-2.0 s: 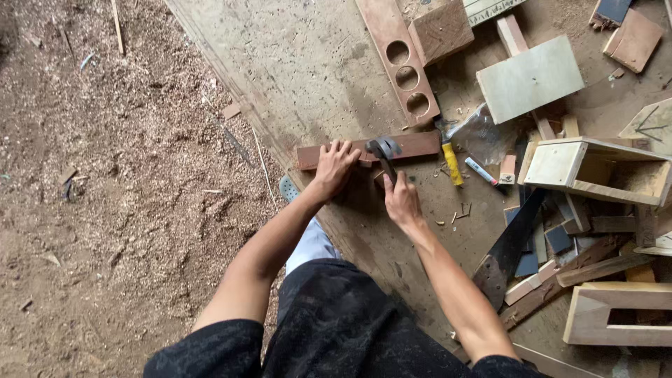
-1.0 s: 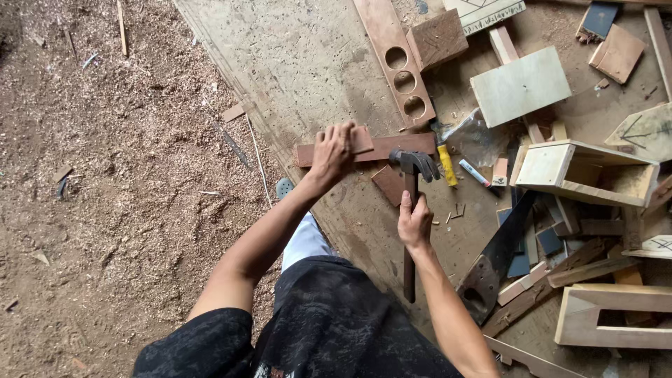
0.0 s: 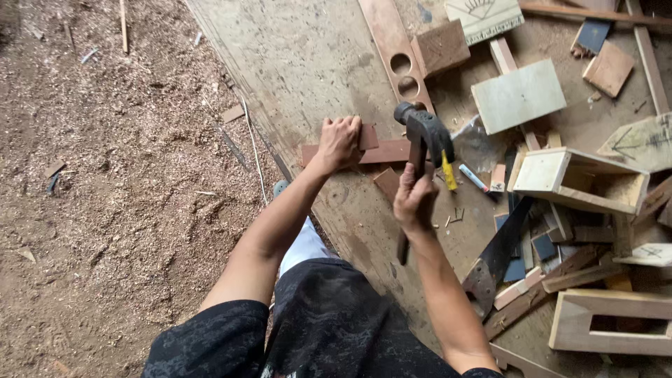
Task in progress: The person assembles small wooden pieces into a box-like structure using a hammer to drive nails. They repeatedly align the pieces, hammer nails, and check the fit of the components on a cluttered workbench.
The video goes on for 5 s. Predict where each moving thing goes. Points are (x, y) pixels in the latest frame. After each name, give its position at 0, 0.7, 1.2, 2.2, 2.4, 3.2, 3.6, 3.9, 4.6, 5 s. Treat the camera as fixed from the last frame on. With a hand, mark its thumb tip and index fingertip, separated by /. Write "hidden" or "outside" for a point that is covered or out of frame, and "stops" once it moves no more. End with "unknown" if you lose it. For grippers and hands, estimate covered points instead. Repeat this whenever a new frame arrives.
claw hammer with wooden handle: (416, 168) (410, 220) (410, 231) (409, 235) (409, 227) (424, 209) (400, 218) (389, 217) (416, 244) (418, 248)
small reddish L-shaped wooden assembly: (359, 140) (339, 170) (366, 183) (385, 176) (368, 162) (369, 157) (367, 158) (368, 157) (373, 157) (352, 172)
left hand: (357, 146)/(352, 127) (358, 170)/(341, 158) (383, 165)/(372, 179) (383, 203)/(383, 195) (371, 187)/(374, 178) (357, 183)/(369, 171) (362, 180)/(368, 172) (363, 180)/(365, 174) (371, 181)/(374, 174) (354, 186)/(356, 175)
right hand: (411, 166)/(407, 169) (402, 200)/(402, 214) (401, 213)/(408, 203) (390, 201)/(391, 191) (403, 211)/(424, 207) (418, 227)/(419, 218) (396, 236)/(406, 229) (388, 232)/(396, 229) (412, 242)/(407, 252) (417, 240)/(410, 254)

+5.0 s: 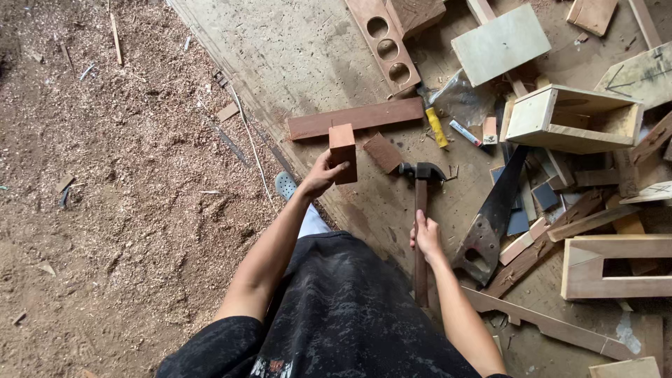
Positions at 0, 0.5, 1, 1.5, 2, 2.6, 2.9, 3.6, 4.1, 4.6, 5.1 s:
small reddish L-shaped wooden assembly: (342, 152) (364, 164) (348, 159) (346, 159) (356, 160) (365, 161) (364, 159) (353, 158) (358, 165) stops
small reddish rectangular wood piece: (383, 153) (383, 153) (374, 148) (375, 151) (396, 156) (383, 166) (384, 166) (375, 169) (376, 169) (381, 169) (382, 169)
left hand: (346, 166)/(347, 154) (347, 166)/(351, 177) (349, 176)/(345, 147) (349, 175)/(343, 147) (354, 176)/(352, 149) (363, 176)/(364, 147) (366, 173)/(362, 145) (355, 174)/(354, 142) (350, 179)/(361, 151) (359, 181)/(366, 153) (356, 181)/(367, 153)
right hand: (419, 210)/(415, 226) (397, 167)/(385, 168) (372, 155)/(378, 148) (373, 161)/(383, 150) (385, 159)/(392, 150) (370, 170)/(377, 156) (369, 167)/(379, 159) (367, 182)/(372, 157) (378, 180)/(371, 153) (358, 180)/(370, 153) (357, 180)/(371, 153)

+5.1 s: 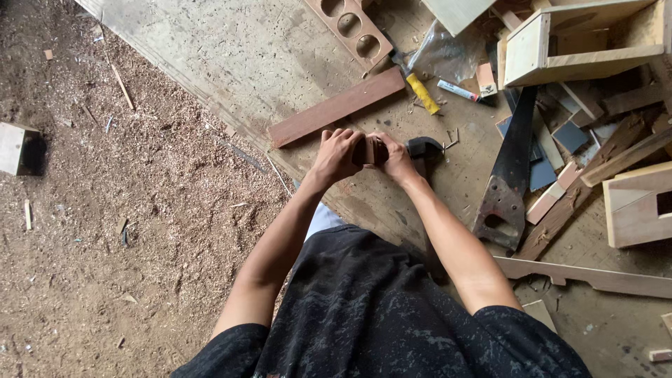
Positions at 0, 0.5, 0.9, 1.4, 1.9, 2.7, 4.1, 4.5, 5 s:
right hand: (363, 166)/(369, 135) (360, 168)/(368, 135) (358, 165)/(365, 136) (360, 166)/(368, 135) (358, 163)/(366, 134) (375, 146)/(368, 133) (367, 149)/(367, 133) stops

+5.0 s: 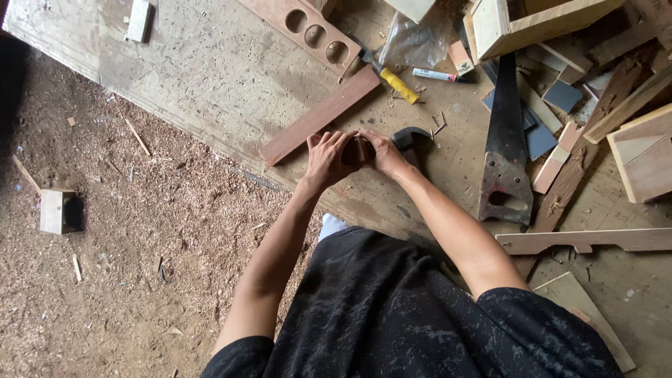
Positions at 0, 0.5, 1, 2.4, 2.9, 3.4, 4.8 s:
claw hammer with wooden handle: (417, 175) (417, 175) (417, 175) (417, 175) (429, 180) (416, 160) (407, 157)
left hand: (362, 168)/(355, 129) (363, 169)/(355, 129) (363, 169)/(356, 128) (365, 161)/(357, 129) (366, 160)/(358, 126) (370, 156)/(358, 127) (379, 154)/(359, 120)
right hand: (361, 149)/(355, 135) (367, 145)/(356, 133) (368, 142)/(357, 131) (373, 138)/(378, 130) (415, 168)/(429, 156) (406, 147)/(415, 148) (404, 159)/(411, 153)

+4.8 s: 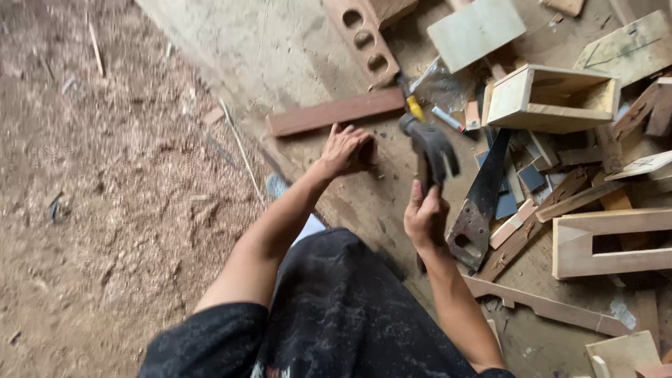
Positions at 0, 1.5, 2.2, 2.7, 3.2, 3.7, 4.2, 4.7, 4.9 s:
claw hammer with wooden handle: (425, 184) (442, 175) (438, 162) (448, 161) (462, 145) (444, 138) (454, 157) (460, 149) (452, 137)
left hand: (374, 170)/(372, 133) (364, 156)/(376, 136) (369, 162)/(377, 136) (375, 165)/(376, 135) (375, 165)/(376, 134) (370, 169)/(374, 140) (366, 154)/(378, 135) (377, 180)/(369, 136) (372, 157)/(373, 136)
right hand: (417, 185)/(421, 182) (421, 188)/(434, 170) (419, 178)/(426, 158) (430, 189)/(436, 164) (434, 180)/(449, 152) (417, 167)/(433, 142) (432, 187)/(442, 159) (432, 184)/(449, 157) (422, 171)/(443, 148)

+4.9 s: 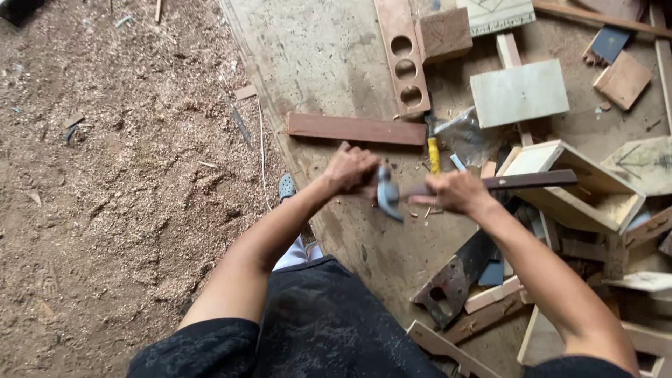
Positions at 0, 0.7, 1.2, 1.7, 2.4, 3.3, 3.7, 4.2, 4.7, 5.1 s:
claw hammer with wooden handle: (452, 187) (441, 226) (435, 260) (417, 275) (395, 265) (312, 244) (270, 213) stops
small reddish L-shaped wooden assembly: (363, 176) (367, 180) (374, 168) (372, 169) (308, 166) (288, 170) (283, 171) stops
small reddish rectangular wood piece: (374, 179) (379, 184) (385, 173) (338, 169) stops
left hand: (369, 179)/(376, 159) (367, 205)/(377, 164) (370, 182)/(376, 154) (371, 179)/(364, 154) (318, 185)/(302, 153) (289, 177)/(284, 156) (279, 173)/(281, 160) (276, 171)/(278, 157) (278, 177)/(276, 154) (282, 184)/(278, 160)
right hand: (413, 209)/(440, 194) (413, 238)/(433, 223) (420, 243)/(424, 259) (405, 256)/(406, 273) (380, 252)/(386, 272) (316, 222)/(311, 222) (288, 196)/(281, 194) (283, 194)/(275, 191) (280, 193)/(274, 192) (280, 188)/(276, 190)

